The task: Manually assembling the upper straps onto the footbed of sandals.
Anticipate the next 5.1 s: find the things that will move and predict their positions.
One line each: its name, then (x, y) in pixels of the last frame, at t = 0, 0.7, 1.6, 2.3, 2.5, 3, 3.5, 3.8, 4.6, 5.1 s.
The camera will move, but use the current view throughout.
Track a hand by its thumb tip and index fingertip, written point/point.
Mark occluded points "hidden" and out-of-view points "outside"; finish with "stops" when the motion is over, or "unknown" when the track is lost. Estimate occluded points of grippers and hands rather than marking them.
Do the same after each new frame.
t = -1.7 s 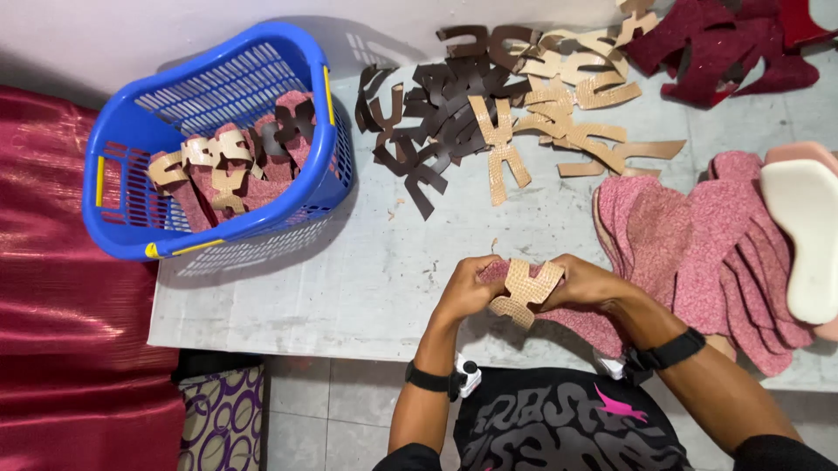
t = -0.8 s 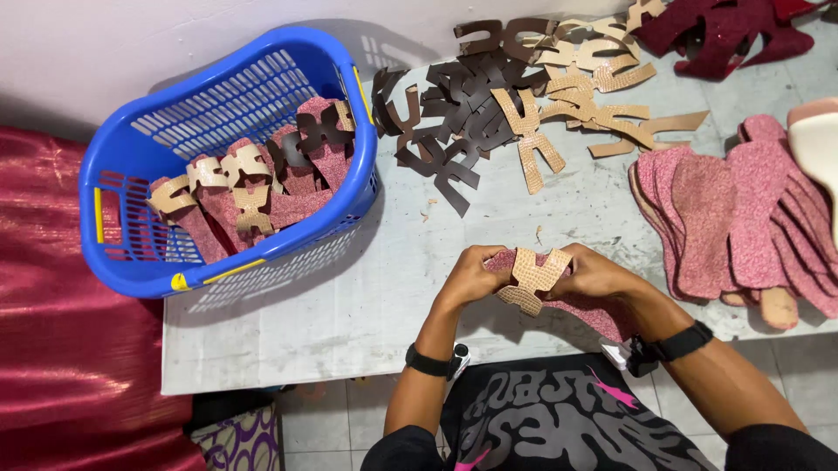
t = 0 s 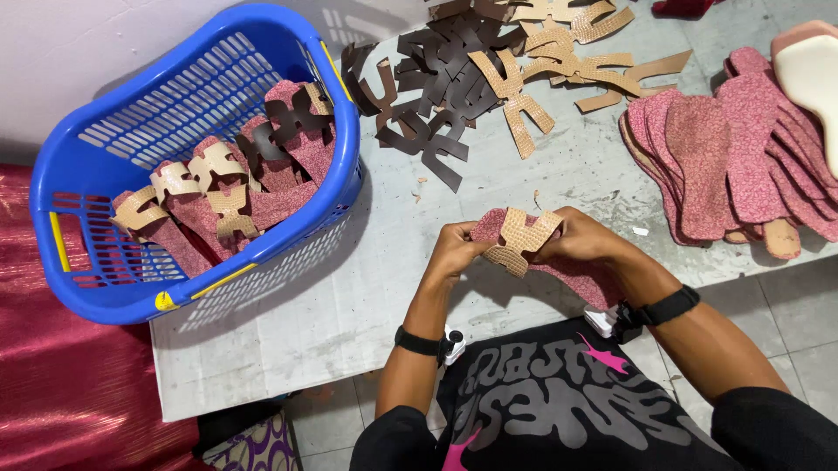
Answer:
left hand: (496, 242)/(494, 228) (495, 243)/(496, 234) (501, 247)/(508, 239) (494, 248)/(498, 245) (496, 243)/(499, 241) (497, 250)/(499, 246) (493, 251)/(497, 250) (489, 249)/(493, 245) (493, 252)/(497, 251) (496, 251)/(500, 245)

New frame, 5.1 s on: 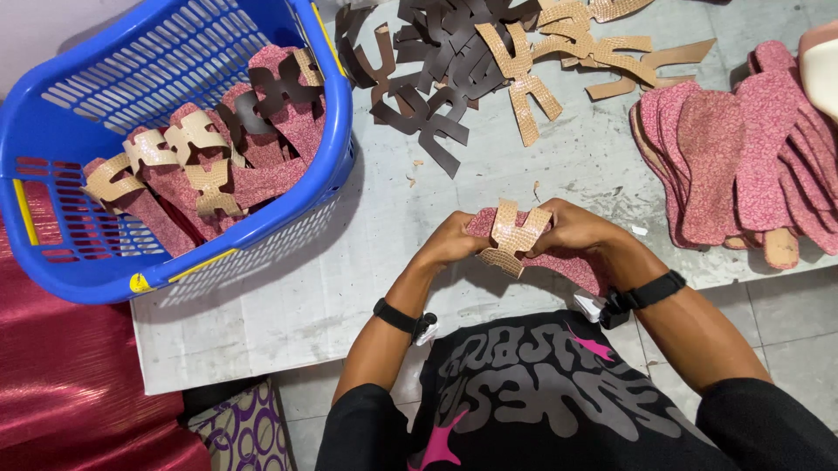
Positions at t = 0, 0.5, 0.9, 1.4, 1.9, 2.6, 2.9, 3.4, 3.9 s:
tan textured H-shaped strap: (512, 235) (514, 222) (517, 217) (517, 219) (513, 226) (513, 226) (514, 227) (518, 237) (513, 237)
left hand: (493, 244)/(499, 238) (494, 232)/(496, 229) (486, 226)/(493, 220) (490, 229)/(496, 222) (490, 236)/(494, 229) (492, 232)/(493, 230) (490, 226)/(497, 216) (493, 229)/(510, 198) (498, 227)/(502, 217)
right hand: (532, 255)/(521, 244) (533, 242)/(524, 230) (534, 234)/(527, 219) (533, 237)/(525, 224) (530, 243)/(523, 232) (533, 245)/(523, 231) (530, 246)/(521, 232) (530, 250)/(522, 241) (534, 255)/(521, 246)

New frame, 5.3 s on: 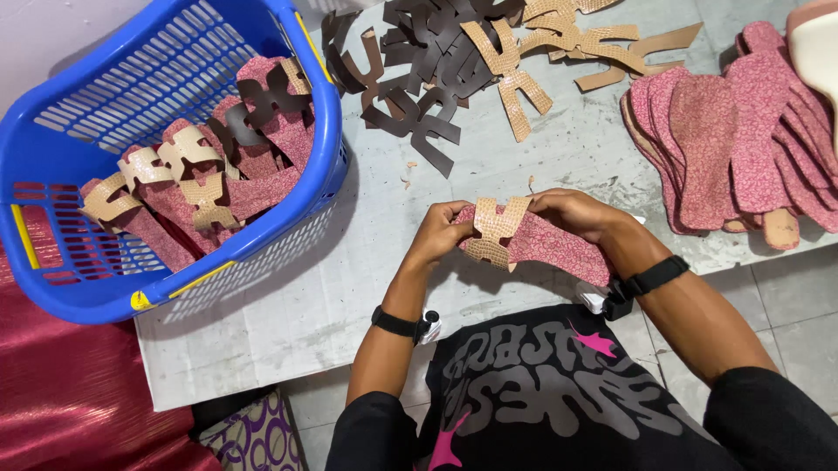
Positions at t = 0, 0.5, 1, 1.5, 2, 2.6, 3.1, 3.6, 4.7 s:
pink speckled sandal footbed: (534, 241) (533, 242) (533, 240) (536, 242) (535, 242) (535, 243) (533, 246) (534, 246) (601, 239)
tan textured H-shaped strap: (494, 230) (492, 229) (492, 229) (497, 231) (497, 232) (496, 229) (493, 229) (499, 229) (569, 204)
left hand: (478, 226)/(485, 217) (477, 226)/(483, 216) (479, 222)/(483, 215) (484, 222)/(490, 212) (483, 225)/(488, 209) (484, 221)/(489, 203) (483, 220)/(490, 206) (486, 215)/(490, 208) (565, 185)/(570, 179)
right hand: (535, 206)/(519, 213) (527, 206)/(519, 192) (529, 205)/(522, 207) (527, 222)/(519, 216) (525, 223)/(518, 220) (526, 222)/(519, 218) (523, 225)/(517, 220) (525, 224)/(521, 223) (597, 210)/(581, 203)

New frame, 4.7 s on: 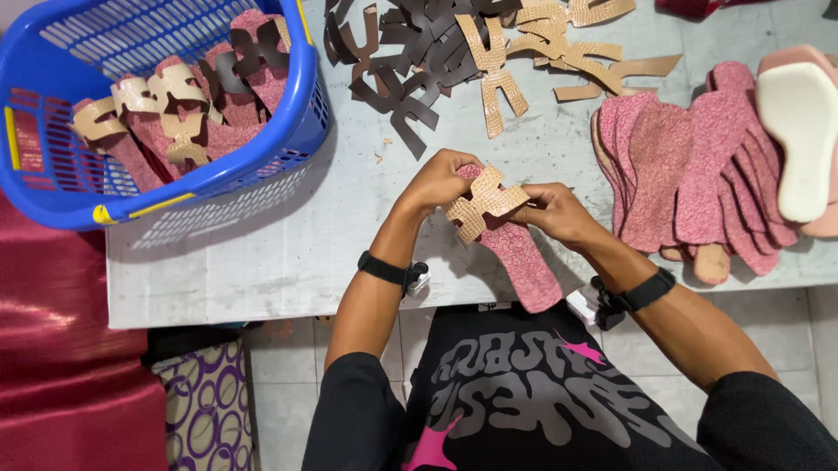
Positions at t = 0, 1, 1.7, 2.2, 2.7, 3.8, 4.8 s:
pink speckled sandal footbed: (509, 241) (547, 238) (580, 235) (581, 232) (562, 231) (580, 224) (601, 212)
tan textured H-shaped strap: (486, 203) (529, 199) (555, 195) (554, 193) (541, 192) (552, 182) (573, 181)
left hand: (483, 184)/(490, 179) (525, 177)/(535, 170) (555, 167)/(561, 165) (555, 164)/(559, 162) (538, 168)/(546, 165) (551, 158)/(562, 155) (577, 152)/(580, 147)
right hand: (510, 212)/(499, 204) (547, 209)/(537, 200) (578, 209)/(565, 199) (584, 205)/(573, 198) (567, 197)/(558, 189) (581, 190)/(570, 184) (594, 175)/(586, 175)

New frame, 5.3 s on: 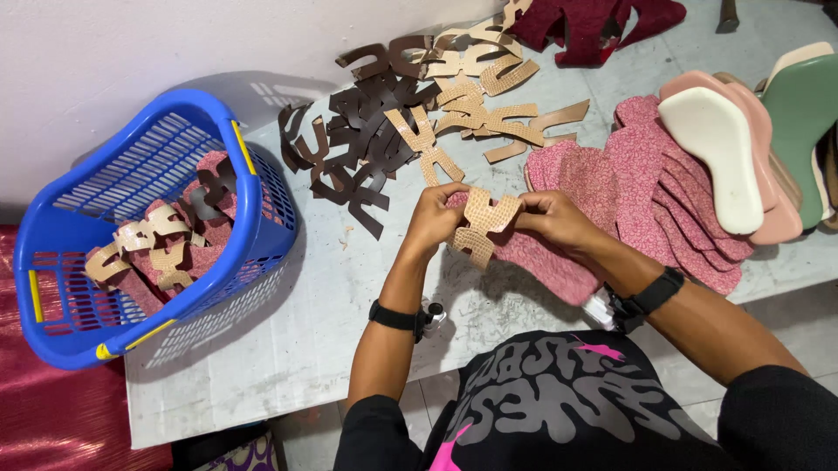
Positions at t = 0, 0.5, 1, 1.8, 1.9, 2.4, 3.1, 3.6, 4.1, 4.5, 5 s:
pink speckled sandal footbed: (526, 250) (530, 254) (525, 253) (470, 263) (455, 267) (393, 279) (366, 287) (367, 281) (370, 260) (349, 257) (354, 258)
tan textured H-shaped strap: (483, 224) (490, 230) (488, 229) (440, 236) (429, 240) (375, 252) (353, 260) (356, 249) (346, 226) (343, 217) (350, 217)
left hand: (472, 201)/(479, 192) (479, 210)/(485, 205) (475, 214)/(482, 206) (422, 224)/(431, 212) (412, 227)/(418, 215) (359, 238)/(366, 228) (335, 248)/(338, 245) (333, 228)/(346, 228) (309, 259)/(297, 234) (318, 250)/(303, 234) (326, 246)/(318, 237)
right hand: (508, 218)/(502, 217) (511, 224)/(511, 221) (514, 228)/(507, 223) (459, 237)/(451, 229) (444, 240)/(437, 231) (381, 241)/(376, 229) (363, 250)/(360, 243) (365, 245)/(364, 237) (371, 221)/(368, 211) stops

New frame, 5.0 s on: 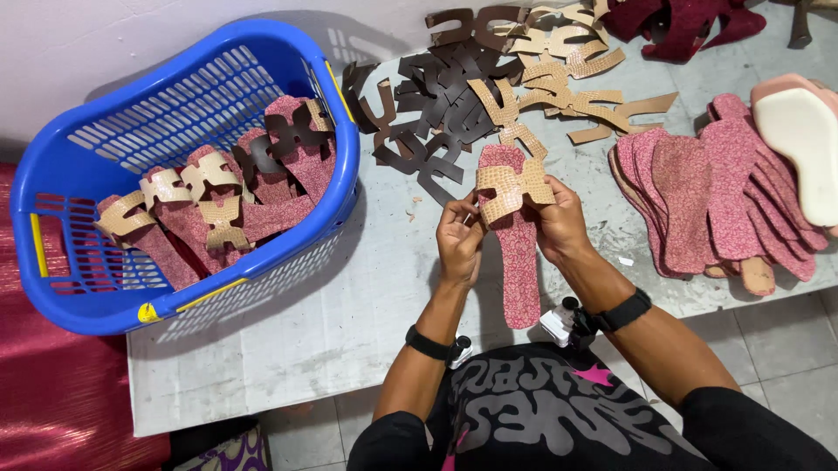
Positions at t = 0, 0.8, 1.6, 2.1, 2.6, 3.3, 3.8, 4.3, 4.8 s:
pink speckled sandal footbed: (513, 235) (516, 235) (516, 237) (510, 238) (515, 241) (515, 246) (527, 248) (594, 234) (608, 232)
tan textured H-shaped strap: (513, 190) (514, 192) (512, 195) (512, 200) (518, 204) (515, 209) (526, 208) (591, 195) (597, 190)
left hand: (487, 220)/(476, 210) (485, 221)/(474, 206) (504, 237)/(476, 196) (494, 224)/(471, 195) (496, 223)/(481, 194) (497, 220)/(483, 199) (507, 217)/(498, 198) (570, 209)/(556, 187) (577, 205)/(565, 192)
right hand: (527, 193)/(524, 180) (525, 195)/(527, 185) (521, 198)/(523, 188) (523, 200)/(529, 190) (532, 204)/(532, 190) (527, 209)/(526, 192) (541, 205)/(537, 191) (603, 194)/(603, 172) (612, 192)/(606, 172)

